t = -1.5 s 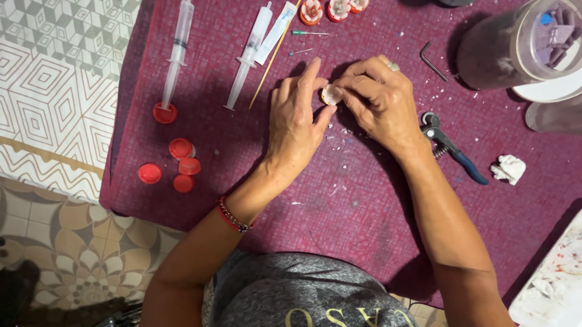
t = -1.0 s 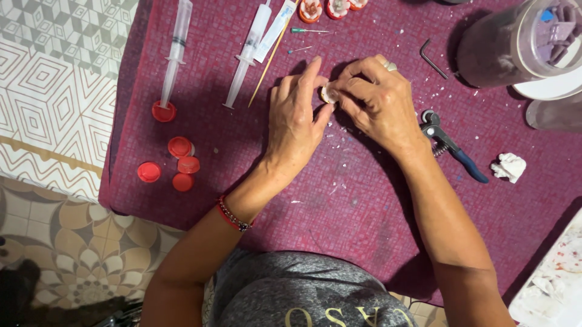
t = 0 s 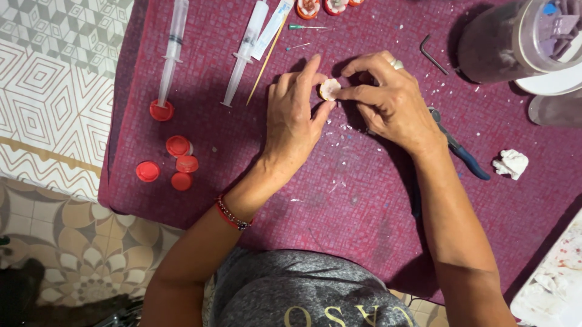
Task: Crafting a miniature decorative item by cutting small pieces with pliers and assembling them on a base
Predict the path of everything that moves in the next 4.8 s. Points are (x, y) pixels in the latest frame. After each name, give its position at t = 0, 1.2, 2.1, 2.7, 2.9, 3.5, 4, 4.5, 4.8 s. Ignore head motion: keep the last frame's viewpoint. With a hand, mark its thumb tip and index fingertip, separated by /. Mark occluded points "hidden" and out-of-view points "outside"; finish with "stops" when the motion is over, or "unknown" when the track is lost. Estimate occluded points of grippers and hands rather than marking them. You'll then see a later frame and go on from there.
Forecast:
left hand: (330, 102)/(318, 58) (330, 100)/(318, 59) (343, 110)/(345, 113) (338, 121)/(329, 129) (331, 129)/(336, 132) (362, 123)/(358, 129) (371, 136)/(374, 118) (379, 144)/(358, 136) (367, 141)/(364, 125)
right hand: (348, 91)/(333, 93) (393, 60)/(380, 51) (416, 91)/(414, 79) (435, 141)/(437, 126) (439, 140)/(441, 128) (427, 142)/(434, 128) (421, 133)/(423, 123) (381, 150)/(381, 142) (392, 140)/(388, 137)

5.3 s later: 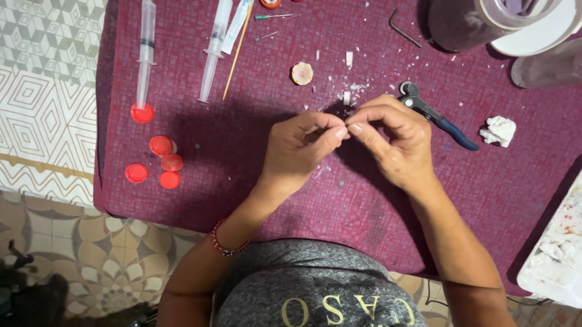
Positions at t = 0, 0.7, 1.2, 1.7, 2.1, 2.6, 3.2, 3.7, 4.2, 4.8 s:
wooden skewer: (238, 50) (238, 50) (238, 50) (238, 50) (238, 50) (238, 50) (238, 50) (243, 33) (336, 71) (388, 17)
left hand: (343, 131)/(342, 126) (328, 140)/(328, 134) (310, 127)/(315, 124) (320, 98)/(270, 38) (312, 93)/(273, 38) (305, 93)/(281, 43) (307, 91)/(283, 50) (219, 62)/(230, 69) (320, 143)/(308, 149) (323, 98)/(277, 38)
right hand: (348, 127)/(350, 121) (333, 138)/(332, 134) (328, 119)/(327, 121) (309, 57)/(311, 59) (299, 64)/(304, 66) (293, 69)/(300, 71) (324, 46)/(326, 46) (321, 42)/(321, 41) (323, 49)/(329, 21) (325, 50)/(332, 40)

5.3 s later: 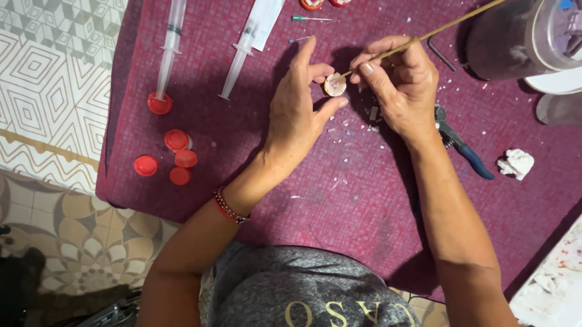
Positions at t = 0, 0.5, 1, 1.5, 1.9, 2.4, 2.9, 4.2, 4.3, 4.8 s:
wooden skewer: (420, 38) (419, 40) (420, 41) (419, 42) (423, 41) (420, 43) (423, 42) (432, 43) (429, 43) (423, 44)
right hand: (363, 62)/(373, 51) (359, 64)/(369, 53) (358, 66)/(366, 55) stops

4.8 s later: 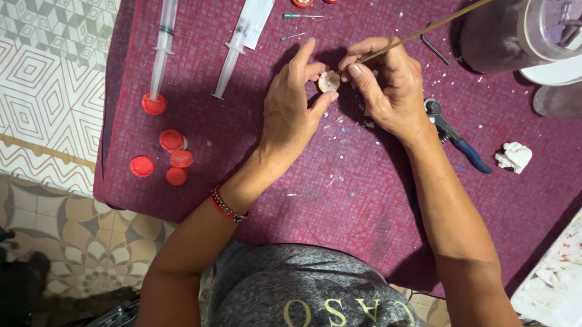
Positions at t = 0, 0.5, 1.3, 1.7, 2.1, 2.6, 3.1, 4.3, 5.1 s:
wooden skewer: (414, 36) (409, 36) (408, 37) (406, 38) (399, 41) (396, 41) (400, 42) (402, 42) (405, 42)
left hand: (336, 96)/(310, 44) (335, 96)/(310, 43) (336, 95)/(311, 43) (336, 97)/(311, 43) (336, 92)/(330, 74) (335, 91)/(331, 76) (335, 92)/(330, 73) (336, 92)/(325, 89) (338, 92)/(327, 75)
right hand: (352, 64)/(355, 52) (359, 59)/(362, 47) (354, 62)/(357, 51) (360, 59)/(362, 48) (366, 56)/(366, 45) (363, 57)/(364, 47) (369, 54)/(370, 44) (373, 53)/(375, 44) (390, 47)/(389, 34)

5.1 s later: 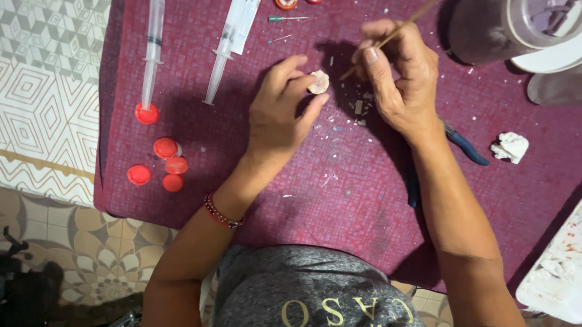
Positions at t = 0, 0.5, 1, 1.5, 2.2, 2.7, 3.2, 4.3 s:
wooden skewer: (388, 39) (414, 58) (416, 68) stops
blue-handled tile nippers: (449, 133) (449, 133) (449, 133) (437, 135) (374, 183) (363, 179) (356, 173) (356, 175)
small lilac tile piece: hidden hidden hidden hidden (345, 138) (339, 142) (333, 138) (332, 139)
left hand: (325, 93)/(313, 77) (461, 30)/(501, 15) outside (535, 40)/(521, 40) (346, 145)/(350, 126) (337, 146)/(346, 129) (329, 144)/(337, 124) (334, 145)/(336, 126)
right hand: (369, 46)/(369, 33) (447, 83)/(446, 81) (420, 165)/(469, 121) (427, 182)/(481, 140) (374, 237)/(354, 219) (368, 231)/(347, 209) (360, 220)/(351, 208) (360, 226)/(345, 206)

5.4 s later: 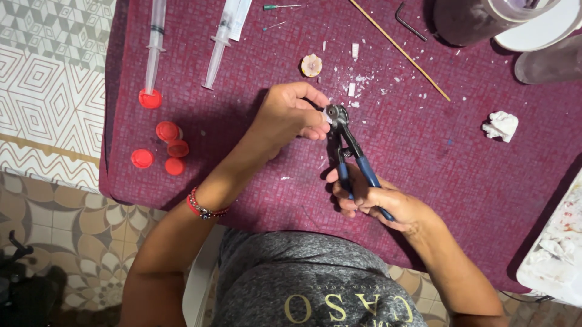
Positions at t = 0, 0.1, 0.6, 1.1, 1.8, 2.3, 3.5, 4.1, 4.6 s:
blue-handled tile nippers: (347, 148) (347, 147) (346, 146) (344, 145) (340, 146) (352, 142) (410, 116) stops
small lilac tile piece: (326, 116) (327, 116) (325, 114) (322, 114) (321, 116) (316, 114) hidden (331, 96) (343, 116)
left hand: (323, 121)/(329, 103) (325, 122)/(328, 105) (323, 118)/(327, 105) (319, 120)/(322, 104) (322, 119)/(322, 106) (315, 119)/(319, 103) (311, 99)/(308, 113) (324, 103)/(328, 97) (338, 120)/(341, 115)
right hand: (359, 210)/(331, 182) (356, 205)/(334, 182) (347, 195)/(338, 181) (356, 201)/(335, 182) (351, 203)/(335, 190) (372, 196)/(345, 179) (391, 169)/(439, 117) (358, 143)/(369, 116) (349, 120)/(348, 112)

